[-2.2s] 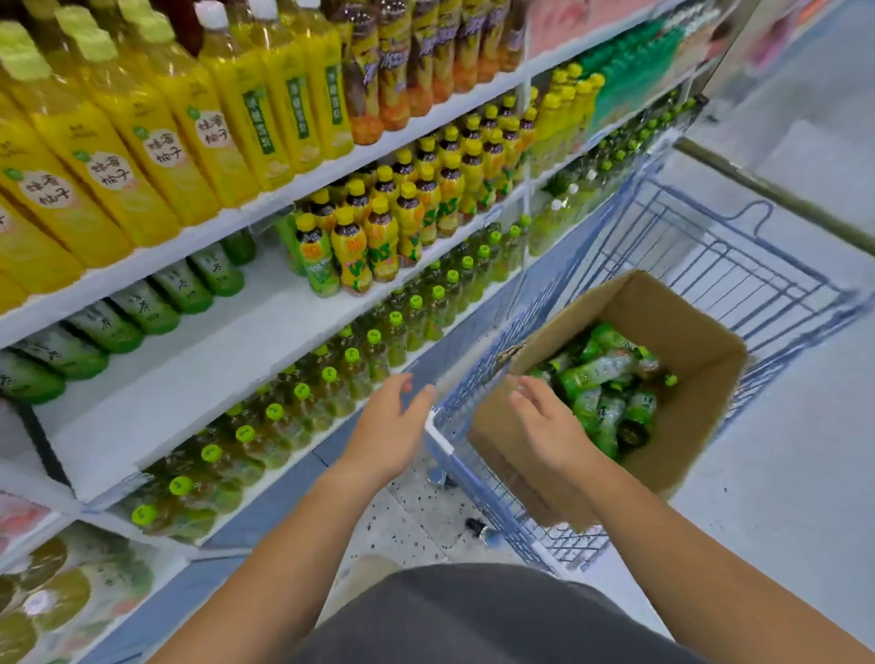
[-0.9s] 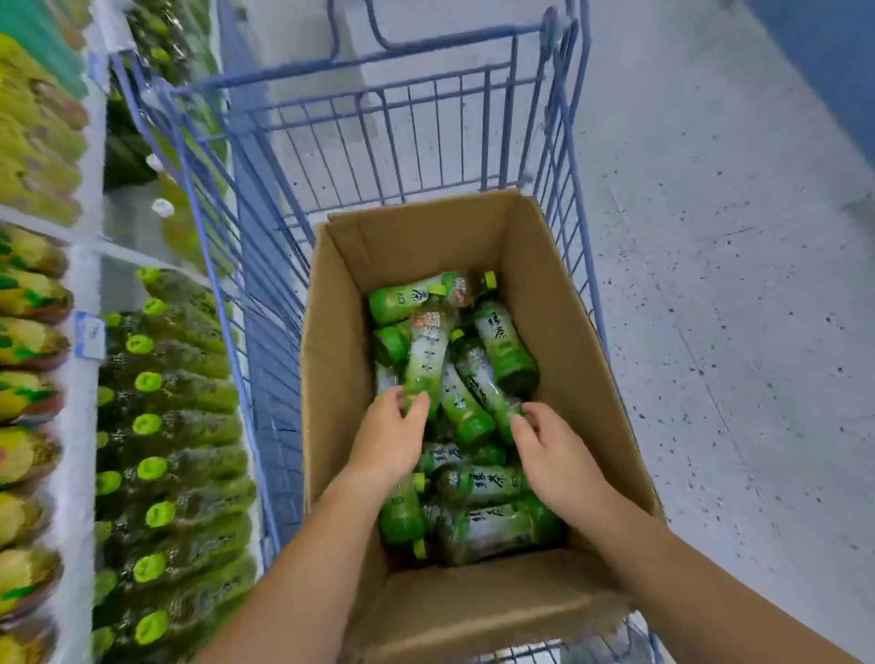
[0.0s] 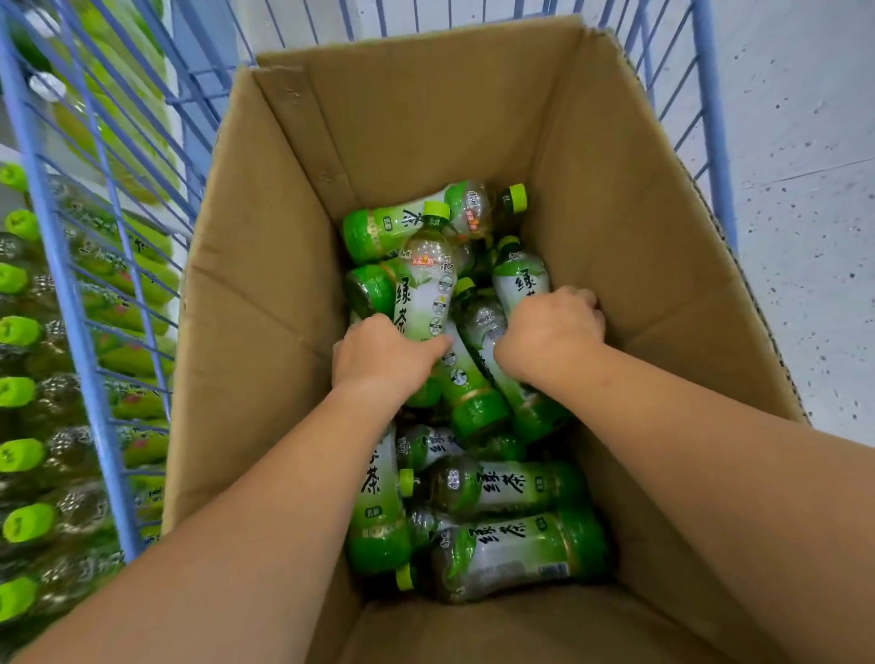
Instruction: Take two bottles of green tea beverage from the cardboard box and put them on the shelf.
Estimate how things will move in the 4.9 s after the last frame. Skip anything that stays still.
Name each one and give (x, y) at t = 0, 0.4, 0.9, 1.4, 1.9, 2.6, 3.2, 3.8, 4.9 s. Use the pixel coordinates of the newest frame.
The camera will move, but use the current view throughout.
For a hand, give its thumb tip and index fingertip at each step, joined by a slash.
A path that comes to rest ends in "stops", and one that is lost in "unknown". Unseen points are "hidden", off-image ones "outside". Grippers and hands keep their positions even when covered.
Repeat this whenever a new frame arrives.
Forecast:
green tea bottle: (425, 298) (418, 331) (434, 358) (383, 432) (285, 629) hidden hidden outside outside
green tea bottle: (522, 288) (523, 331) (508, 360) (489, 373) (505, 431) hidden outside outside outside
left hand: (452, 328)/(402, 351) (464, 362)/(420, 359) (461, 379)/(433, 383) (413, 426)/(413, 449) outside/(363, 645) unknown
right hand: (509, 333)/(546, 309) (477, 379)/(543, 352) (468, 369)/(487, 364) (450, 420)/(458, 397) (495, 563)/(487, 501) unknown

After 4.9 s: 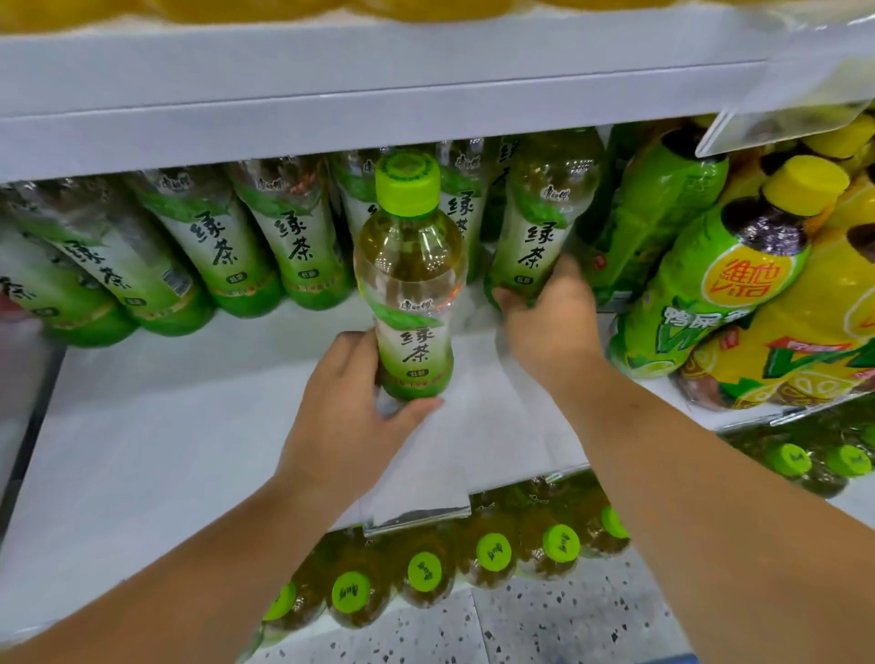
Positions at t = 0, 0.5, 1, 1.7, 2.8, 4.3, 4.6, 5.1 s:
green tea bottle: (412, 288) (407, 276) (398, 284) (77, 394) outside outside outside hidden
green tea bottle: (543, 219) (532, 204) (525, 216) stops
left hand: (436, 399)/(398, 347) (438, 395)/(396, 344) (442, 389)/(400, 333) (310, 432)/(258, 401) (94, 402)/(67, 403) unknown
right hand: (498, 290)/(531, 266) (495, 265)/(521, 239) (499, 290)/(513, 247) (272, 416)/(261, 390) (28, 379)/(70, 349) unknown

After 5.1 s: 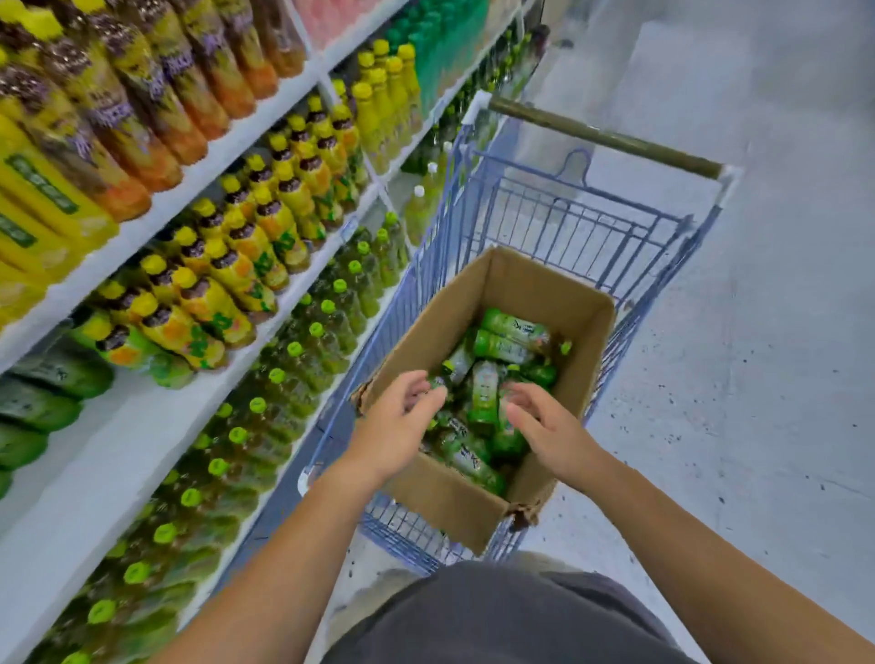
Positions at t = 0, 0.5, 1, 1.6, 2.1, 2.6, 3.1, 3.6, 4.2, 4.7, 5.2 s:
green tea bottle: hidden (448, 365) (435, 383) (438, 389) (448, 396) (455, 390) (445, 359) (366, 413) outside outside outside
green tea bottle: hidden (513, 385) (508, 399) (511, 402) (506, 409) (504, 400) (503, 390) (488, 428) (190, 550) outside outside
left hand: (441, 390)/(432, 374) (474, 366)/(457, 364) (442, 412)/(420, 387) (431, 408)/(420, 384) (438, 416)/(436, 388) (470, 398)/(457, 394) (456, 375)/(448, 359) (391, 434)/(371, 410) (33, 659)/outside outside outside
right hand: (505, 403)/(506, 383) (517, 381)/(527, 390) (507, 403)/(523, 410) (497, 407)/(515, 413) (493, 407)/(510, 414) (489, 402)/(496, 402) (482, 391)/(486, 389) (462, 437)/(469, 424) (166, 583)/(188, 551) outside outside

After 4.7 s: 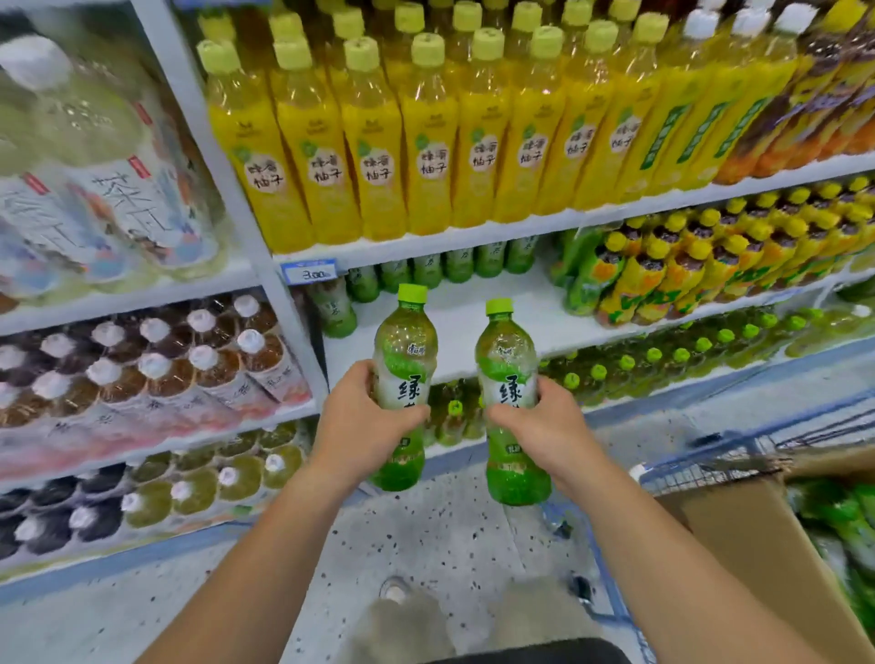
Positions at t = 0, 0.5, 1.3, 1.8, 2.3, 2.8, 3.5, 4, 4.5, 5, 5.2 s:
green tea bottle: (402, 387) (375, 355) (368, 309) (372, 299) (364, 270) (363, 267) (360, 272) (368, 291) stops
green tea bottle: (510, 401) (453, 344) (433, 306) (439, 307) (419, 276) (410, 265) (407, 266) (406, 281) stops
left hand: (426, 408)/(399, 377) (399, 367)/(378, 350) (391, 339)/(372, 315) (395, 358)/(371, 346) (381, 328)/(358, 328) (381, 322)/(368, 339) (378, 323)/(366, 336) (372, 327)/(356, 327) (390, 359)/(383, 358) (429, 404)/(428, 400) (490, 427)/(485, 418)
right hand: (482, 412)/(493, 395) (439, 359)/(446, 345) (416, 339)/(425, 309) (424, 354)/(429, 333) (411, 328)/(412, 306) (401, 314)/(410, 290) (401, 317)/(407, 295) (409, 314)/(420, 303) (449, 364)/(455, 360) (547, 444)/(551, 430) (624, 481)/(622, 467)

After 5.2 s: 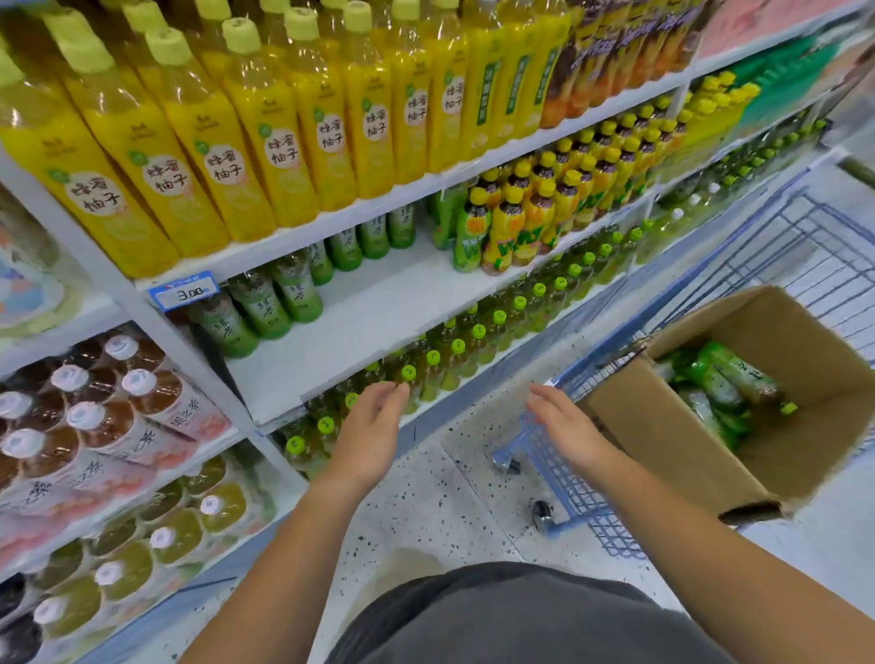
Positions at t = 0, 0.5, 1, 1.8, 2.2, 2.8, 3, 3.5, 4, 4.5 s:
green tea bottle: hidden hidden hidden (674, 447) (674, 447) (684, 429) (693, 408) (672, 405) (683, 390) (743, 355)
green tea bottle: hidden hidden (715, 412) (715, 412) (708, 410) (699, 414) (699, 416) (692, 418) (690, 436) (745, 413)
left hand: (410, 381)/(405, 377) (661, 393)/(633, 384) (796, 373)/(764, 376) (700, 406)/(673, 412) (651, 425)/(626, 426) (679, 437)/(655, 405) (687, 413)/(666, 382) (677, 425)/(651, 409) (687, 406)/(665, 401) (741, 378)/(720, 377)
right hand: (534, 392)/(532, 383) (731, 413)/(710, 402) (825, 421)/(803, 414) (754, 399)/(754, 406) (712, 409)/(718, 421) (690, 420)/(711, 427) (687, 418)/(710, 428) (676, 413)/(682, 425) (678, 431)/(677, 433) (728, 402)/(720, 402)

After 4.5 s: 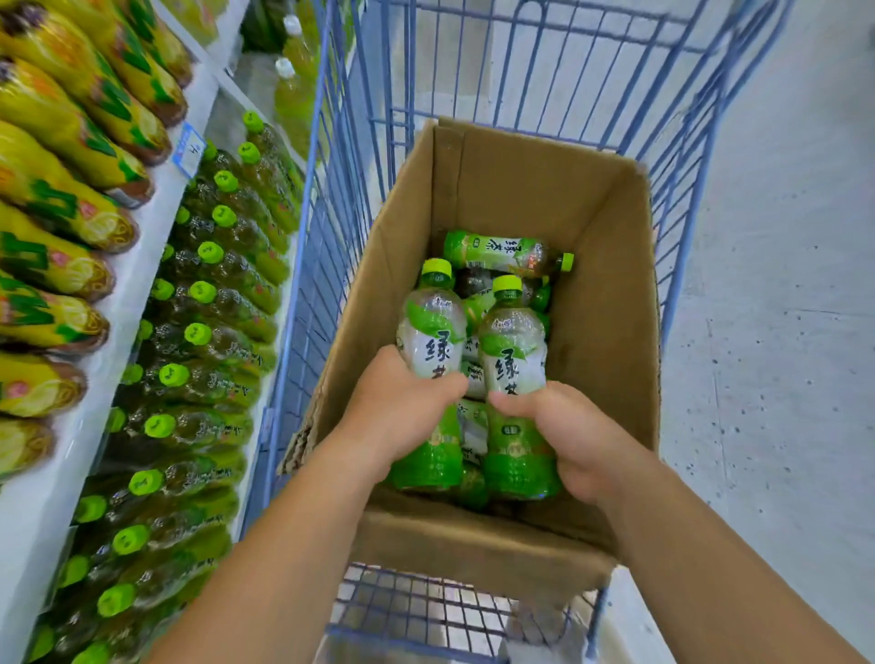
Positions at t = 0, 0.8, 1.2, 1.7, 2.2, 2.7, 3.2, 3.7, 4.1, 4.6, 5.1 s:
green tea bottle: (432, 376) hidden hidden hidden hidden outside outside outside outside outside outside
green tea bottle: (515, 390) (614, 583) outside hidden outside outside outside outside outside outside outside
left hand: (466, 382)/(449, 378) (308, 637)/(280, 583) outside unknown
right hand: (484, 401)/(481, 390) (543, 657)/(513, 536) unknown

